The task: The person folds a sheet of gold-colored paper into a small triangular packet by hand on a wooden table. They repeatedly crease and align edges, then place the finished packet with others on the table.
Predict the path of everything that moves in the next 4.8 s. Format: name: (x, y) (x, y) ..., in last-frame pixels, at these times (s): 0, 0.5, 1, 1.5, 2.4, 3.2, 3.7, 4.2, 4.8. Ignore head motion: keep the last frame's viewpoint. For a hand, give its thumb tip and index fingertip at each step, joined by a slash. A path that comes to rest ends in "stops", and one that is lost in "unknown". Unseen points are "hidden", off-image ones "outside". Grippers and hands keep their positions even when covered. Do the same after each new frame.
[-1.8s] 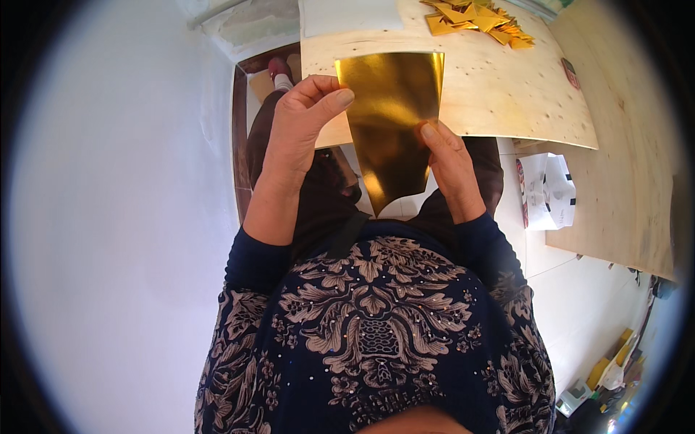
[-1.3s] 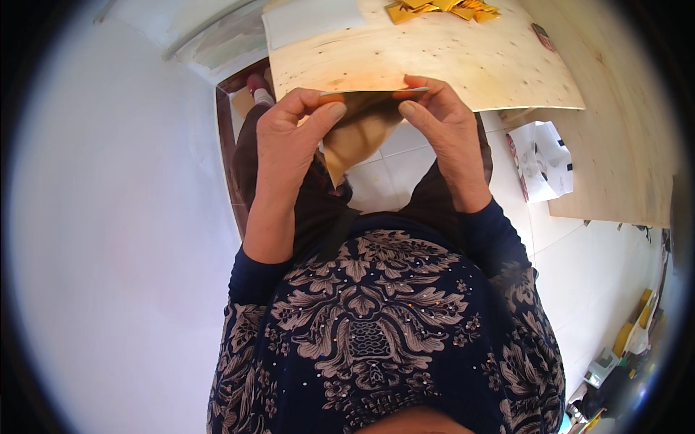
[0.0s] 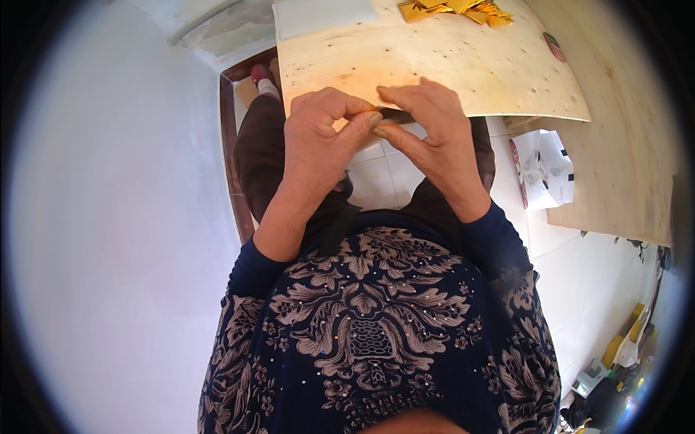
gold foil paper sheet: (391, 117) (411, 117) (387, 116) (386, 115) (386, 124) (355, 103) (356, 108) (362, 102) (361, 104)
left hand: (371, 118)/(363, 111) (328, 143)/(322, 134) (298, 116)/(283, 104) (292, 118)/(285, 109) (292, 121)/(288, 113) (298, 92)/(293, 92) (301, 102)/(290, 95) (334, 92)/(327, 79) (333, 109)/(307, 91)
right hand: (385, 127)/(390, 97) (486, 95)/(484, 85) (499, 89)/(490, 83) (497, 89)/(488, 83) (489, 93)/(482, 87) (406, 81)/(413, 74) (400, 85)/(406, 72) (396, 93)/(402, 80) (396, 89)/(401, 76)

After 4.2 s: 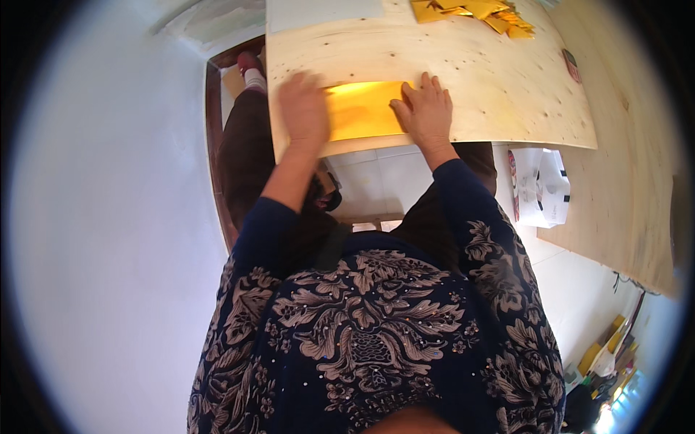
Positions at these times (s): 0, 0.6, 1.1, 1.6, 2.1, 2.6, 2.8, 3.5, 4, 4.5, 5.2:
gold foil paper sheet: (358, 110) (358, 111) (343, 107) (365, 105) (347, 111) (346, 108) (351, 106) (367, 102) (359, 108) (344, 119) (320, 110)
left hand: (329, 96)/(322, 80) (326, 114)/(298, 92) (322, 114)/(297, 91) (366, 110)/(346, 82) (320, 116)/(293, 92) (319, 115)/(293, 91) (320, 113)/(294, 89) (368, 109)/(354, 78) (355, 118)/(346, 86) (332, 121)/(333, 90) (360, 149)/(366, 110)
right hand: (397, 101)/(406, 87) (398, 97)/(406, 82) (335, 111)/(345, 84) (380, 109)/(395, 81) (370, 106)/(386, 80) (378, 102)/(387, 78) (387, 103)/(400, 79) (382, 108)/(394, 87) (430, 129)/(433, 127) (396, 144)/(401, 152) (382, 126)/(379, 135)

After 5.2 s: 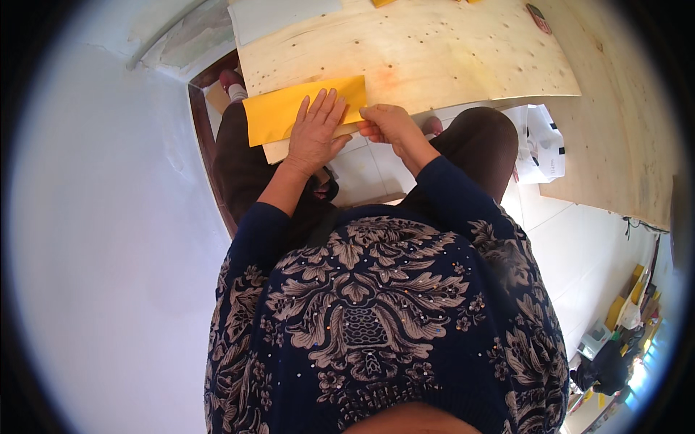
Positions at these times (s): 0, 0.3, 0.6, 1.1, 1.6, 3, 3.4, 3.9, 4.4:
gold foil paper sheet: (301, 107) (315, 105) (323, 100) (317, 99) (317, 104) (302, 101) stops
left hand: (346, 137)/(343, 99) (335, 126)/(331, 98) (283, 115)/(285, 98) (323, 123)/(310, 91) (358, 131)/(360, 112) (342, 93)/(334, 99) (339, 90)/(335, 97) (332, 94)/(326, 100) (331, 97)/(325, 101)
right hand: (361, 110)/(361, 120) (373, 110)/(370, 119) (382, 110)/(379, 120) (367, 110)/(365, 121) (383, 77)/(375, 81) (367, 85)/(361, 73) (363, 97)/(356, 82) (372, 99)/(361, 77) (379, 110)/(365, 83)

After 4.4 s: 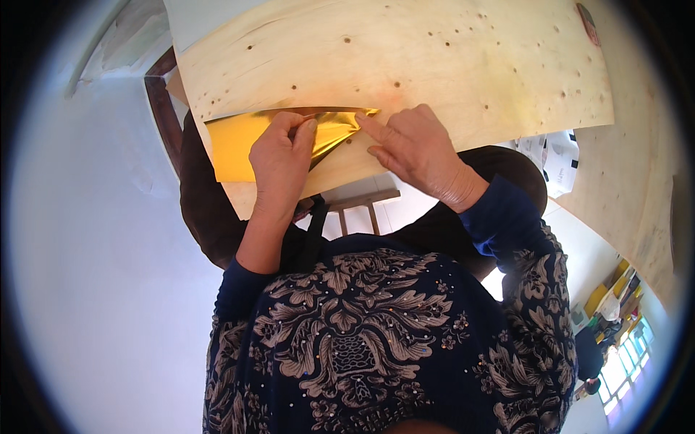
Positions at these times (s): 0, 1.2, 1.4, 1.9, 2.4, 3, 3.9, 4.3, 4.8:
gold foil paper sheet: (274, 139) (278, 140) (276, 140) (278, 139) (277, 137) (278, 133) stops
left hand: (310, 123)/(304, 124) (304, 122)/(299, 125) (305, 118)/(297, 124) (306, 111)/(293, 122) (305, 109)/(288, 119) (311, 102)/(293, 110) (321, 187)/(304, 158) (284, 187)/(271, 171) (302, 178)/(296, 172)
right hand: (377, 149)/(359, 116) (377, 149)/(365, 115) (375, 148)/(368, 117) (376, 145)/(368, 112) (374, 143)/(368, 111) (349, 110)/(348, 99) (321, 92)/(323, 88) stops

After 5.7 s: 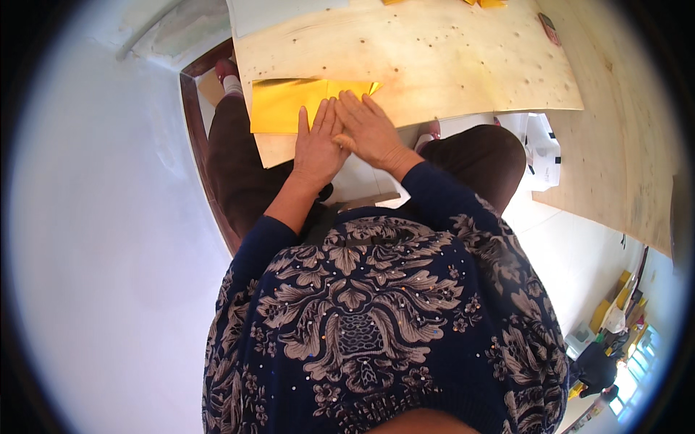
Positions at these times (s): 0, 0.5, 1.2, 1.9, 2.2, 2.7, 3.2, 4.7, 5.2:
gold foil paper sheet: (309, 101) (309, 100) (307, 98) (310, 102) (310, 101) (315, 117) (339, 139) (315, 112) (319, 117)
left hand: (350, 140)/(341, 107) (354, 142)/(341, 107) (339, 149)/(331, 117) (325, 151)/(322, 135) (322, 158)/(326, 158) (319, 139)/(329, 143) (320, 143)/(311, 139) (298, 88)/(293, 87) (304, 96)/(303, 86)
right hand: (333, 139)/(337, 103) (367, 117)/(375, 89) (357, 122)/(361, 89) (366, 135)/(354, 124) (364, 135)/(358, 127) (358, 158)/(352, 153) (329, 151)/(324, 131) (364, 103)/(367, 96) (361, 113)/(367, 94)

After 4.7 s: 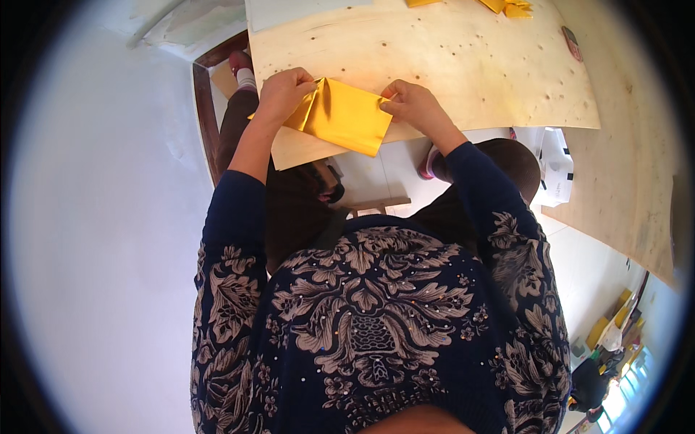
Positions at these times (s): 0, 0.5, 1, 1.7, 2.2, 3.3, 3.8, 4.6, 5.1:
gold foil paper sheet: (331, 113) (335, 118) (325, 113) (326, 101) (347, 108) (346, 203) (255, 42) (339, 99) (341, 98)
left hand: (314, 86)/(310, 85) (320, 96)/(320, 85) (364, 150)/(368, 116) (347, 109)/(342, 109) (344, 113)/(334, 112) (337, 141)/(338, 148) (317, 105)/(327, 96) (347, 95)/(340, 108) (343, 93)/(337, 107)
right hand: (382, 107)/(385, 100) (379, 117)/(385, 98) (382, 111)/(386, 93) (372, 107)/(373, 100) (372, 113)/(376, 101) (380, 154)/(384, 149) (375, 73)/(370, 65) (406, 108)/(403, 91) (410, 109)/(406, 95)

